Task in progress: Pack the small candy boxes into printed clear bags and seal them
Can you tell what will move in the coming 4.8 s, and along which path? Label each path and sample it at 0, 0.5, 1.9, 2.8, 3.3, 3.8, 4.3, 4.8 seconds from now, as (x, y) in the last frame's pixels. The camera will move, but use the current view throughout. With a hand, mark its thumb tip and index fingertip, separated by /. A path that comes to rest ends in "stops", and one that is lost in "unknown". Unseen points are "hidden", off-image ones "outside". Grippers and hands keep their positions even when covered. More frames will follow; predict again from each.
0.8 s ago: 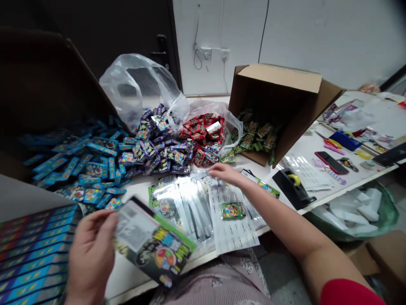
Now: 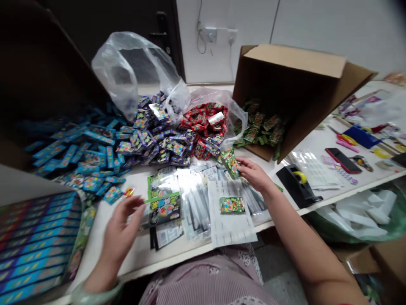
printed clear candy bag: (157, 212) (138, 224) (170, 217) (151, 211) (148, 214) (152, 216) (156, 218) (156, 218)
green candy packet: (229, 163) (178, 196) hidden hidden hidden hidden hidden hidden
red candy packet: hidden hidden hidden (198, 147) (192, 180) (185, 192) (180, 205) hidden
left hand: (146, 207)/(141, 200) (179, 204)/(174, 203) (174, 238)/(169, 200) (153, 225)/(145, 198) (153, 227)/(143, 199) (153, 234)/(144, 203) (157, 237)/(149, 203) (161, 233)/(151, 202)
right hand: (235, 167)/(232, 160) (182, 211)/(183, 182) (193, 223)/(184, 196) (198, 146)/(197, 141) (197, 175)/(198, 171) (192, 205)/(180, 182) (188, 217)/(165, 198) (174, 209)/(165, 195)

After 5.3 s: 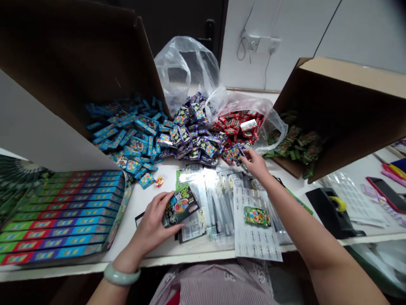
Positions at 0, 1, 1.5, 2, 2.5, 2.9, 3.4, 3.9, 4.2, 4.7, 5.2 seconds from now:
printed clear candy bag: (178, 208) (184, 211) (192, 214) (155, 230) (139, 228) (167, 213) (186, 216) (186, 219) (183, 218) (188, 212) (200, 241)
purple candy packet: (240, 152) (218, 186) (209, 199) hidden hidden hidden hidden hidden hidden hidden hidden
small blue candy box: hidden hidden hidden hidden (165, 170) (202, 182) (210, 199) (211, 208) (213, 211) hidden hidden
left hand: (180, 220)/(176, 192) (185, 229)/(179, 198) (194, 236)/(188, 200) (162, 265)/(151, 211) (147, 252)/(131, 211) (172, 230)/(161, 200) (188, 234)/(181, 199) (187, 239)/(179, 202) (183, 237)/(178, 200) (190, 230)/(181, 197) (192, 222)/(184, 197)
right hand: (239, 159)/(238, 155) (218, 196)/(221, 173) (209, 210)/(206, 191) (167, 180)/(166, 178) (170, 174)/(172, 173) (207, 192)/(207, 181) (213, 207)/(211, 181) (217, 205)/(213, 189) (218, 205)/(209, 191) (204, 205)/(201, 197) (214, 210)/(219, 197)

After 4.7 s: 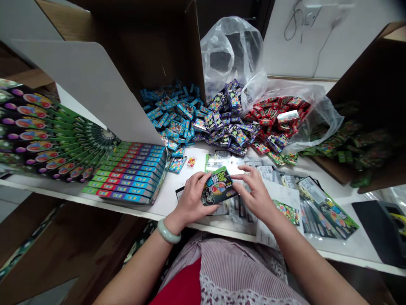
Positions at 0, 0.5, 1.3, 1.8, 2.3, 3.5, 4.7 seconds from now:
printed clear candy bag: (217, 187) (227, 213) (227, 223) (225, 227) (228, 218) (233, 221) (207, 196)
left hand: (216, 204)/(212, 173) (221, 196)/(215, 173) (224, 193)/(221, 193) (221, 204)/(220, 203) (223, 195)/(225, 192) (229, 193)/(231, 193) (206, 233)/(217, 225)
right hand: (234, 184)/(230, 177) (243, 190)/(248, 180) (235, 195)/(237, 194) (236, 206)/(235, 205) (250, 199)/(244, 192) (238, 189)/(240, 191) (214, 191)/(214, 190)

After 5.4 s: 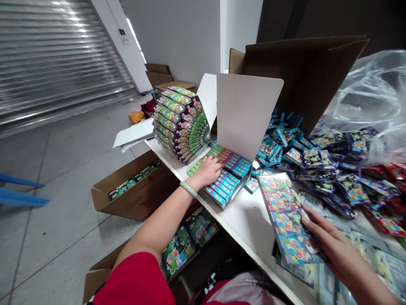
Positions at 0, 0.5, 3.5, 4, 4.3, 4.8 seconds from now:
printed clear candy bag: (289, 218) (231, 158) hidden hidden hidden hidden
printed display box with lid: (222, 175) (222, 175) (217, 171) (217, 169) (216, 168) (219, 173)
left hand: (220, 169)/(224, 170) (220, 170)/(224, 170) (202, 157)/(203, 159) (200, 157)/(202, 158) (200, 155)/(203, 158) (197, 164)/(199, 161)
right hand: (302, 218)/(298, 207) (246, 165)/(240, 150) unknown

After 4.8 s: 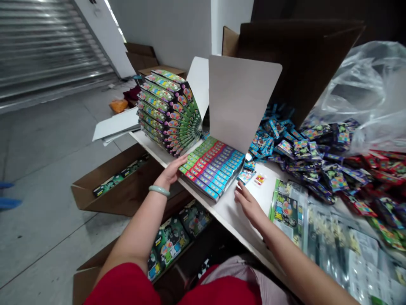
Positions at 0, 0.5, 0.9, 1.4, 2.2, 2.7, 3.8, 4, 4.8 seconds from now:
printed display box with lid: (212, 168) (219, 168) (216, 173) (217, 170) (219, 171) (222, 167) stops
left hand: (189, 159)/(191, 156) (197, 169)/(197, 164) (191, 100)/(196, 106) (198, 82)/(207, 99) (196, 153)/(198, 148) (194, 186)/(196, 175) (191, 189)/(191, 192) (192, 189)/(191, 193) (194, 177)/(188, 166)
right hand: (233, 191)/(234, 181) (244, 175)/(239, 173) (269, 104)/(264, 106) (269, 89)/(253, 99) (245, 168)/(244, 158) (240, 195)/(239, 183) (240, 201)/(240, 186) (241, 201)/(239, 188) (240, 202)/(243, 184)

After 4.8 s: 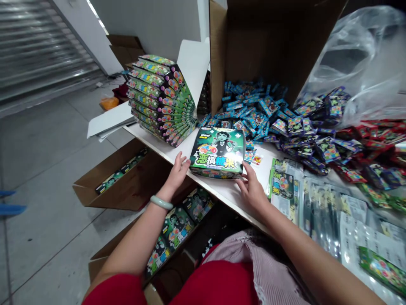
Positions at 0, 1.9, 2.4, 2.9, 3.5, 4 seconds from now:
printed display box with lid: (218, 152) hidden hidden (243, 144) (223, 147) (225, 148)
right hand: (237, 179)/(239, 163) outside outside outside (231, 147)/(231, 125) (228, 150)/(233, 147)

